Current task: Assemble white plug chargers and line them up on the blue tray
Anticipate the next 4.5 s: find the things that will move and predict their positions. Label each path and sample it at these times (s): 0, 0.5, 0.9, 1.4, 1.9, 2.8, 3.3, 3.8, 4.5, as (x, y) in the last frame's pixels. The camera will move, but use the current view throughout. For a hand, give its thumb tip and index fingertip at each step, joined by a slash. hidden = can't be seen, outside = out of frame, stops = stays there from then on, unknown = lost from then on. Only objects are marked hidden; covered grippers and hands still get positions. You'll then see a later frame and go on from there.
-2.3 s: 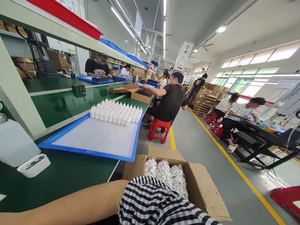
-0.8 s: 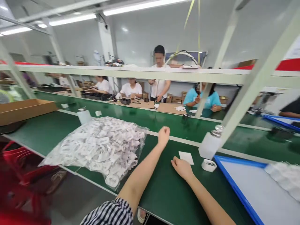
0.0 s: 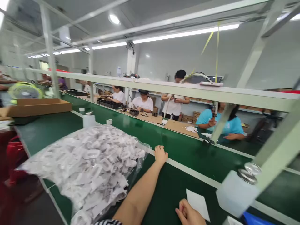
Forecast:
left hand: (165, 152)/(163, 148) (167, 155)/(165, 150) (167, 154)/(162, 149) (168, 155)/(166, 155) (167, 155)/(168, 154) (168, 156)/(164, 150) (167, 155)/(162, 147) (164, 154)/(158, 148) (156, 146)/(150, 142)

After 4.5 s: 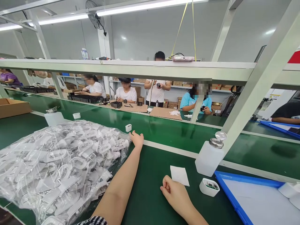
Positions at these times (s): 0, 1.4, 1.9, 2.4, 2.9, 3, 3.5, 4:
white charger housing: (128, 128) (157, 150) (161, 168) (164, 172) (166, 175) (166, 176) stops
white pronged plug cap: hidden hidden hidden (139, 159) (170, 166) (170, 167) (169, 169) (168, 168)
left hand: (140, 134)/(134, 131) (158, 150)/(156, 147) (164, 172)/(164, 166) unknown
right hand: (164, 186)/(166, 188) (165, 178)/(166, 180) (107, 173)/(107, 173) (133, 161)/(137, 160) (170, 167)/(171, 165) (169, 167)/(170, 164) (169, 174)/(170, 165) (169, 174)/(169, 165)

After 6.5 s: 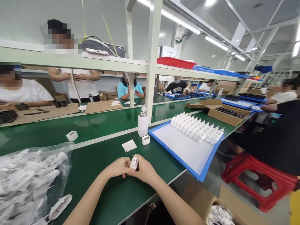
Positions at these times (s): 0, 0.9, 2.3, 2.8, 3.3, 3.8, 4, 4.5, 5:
white charger housing: (72, 136) (72, 136) (99, 150) (97, 152) (102, 153) (107, 154) (108, 154) (109, 154) (111, 155)
white pronged plug cap: (60, 206) (60, 206) (60, 206) (52, 213) (105, 149) (123, 148) stops
left hand: (134, 170)/(131, 168) (135, 161)/(133, 164) (108, 152)/(112, 150) (110, 151)/(106, 145) (116, 153)/(115, 145) (122, 155)/(121, 147) stops

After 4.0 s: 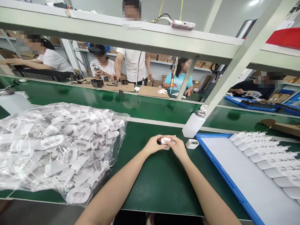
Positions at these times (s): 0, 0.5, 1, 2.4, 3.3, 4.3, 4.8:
white charger housing: (165, 145) (167, 146) (169, 147) (205, 173) hidden hidden hidden
white pronged plug cap: (165, 140) (167, 140) (167, 141) (182, 156) hidden hidden hidden
left hand: (167, 147)/(166, 138) (167, 147)/(167, 138) (167, 146)/(167, 139) (187, 170)/(175, 171) (189, 170)/(179, 172) (187, 169)/(178, 171) (186, 168)/(179, 171)
right hand: (166, 141)/(164, 137) (170, 141)/(168, 139) (170, 145)/(167, 138) (176, 166)/(181, 162) outside (293, 201)/(292, 199) (282, 194)/(281, 190)

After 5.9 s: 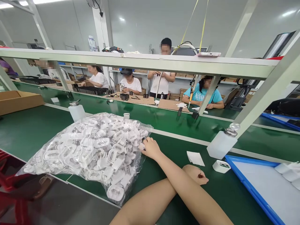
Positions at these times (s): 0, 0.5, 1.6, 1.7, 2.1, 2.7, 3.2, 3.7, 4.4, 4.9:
white charger housing: (127, 116) (127, 116) (127, 116) (165, 118) (169, 118) (212, 158) (200, 154) (198, 154) (204, 157) (209, 159)
white pronged plug cap: (142, 147) (178, 150) (187, 153) (187, 154) (186, 154) (197, 155) (190, 154) stops
right hand: (141, 150)/(143, 144) (179, 145)/(177, 147) (190, 155)/(188, 153) (189, 155)/(188, 153) (189, 154)/(187, 153) (200, 153)/(197, 150) (193, 155)/(191, 153) (191, 155)/(189, 153) (192, 160)/(188, 153) (192, 160)/(188, 152)

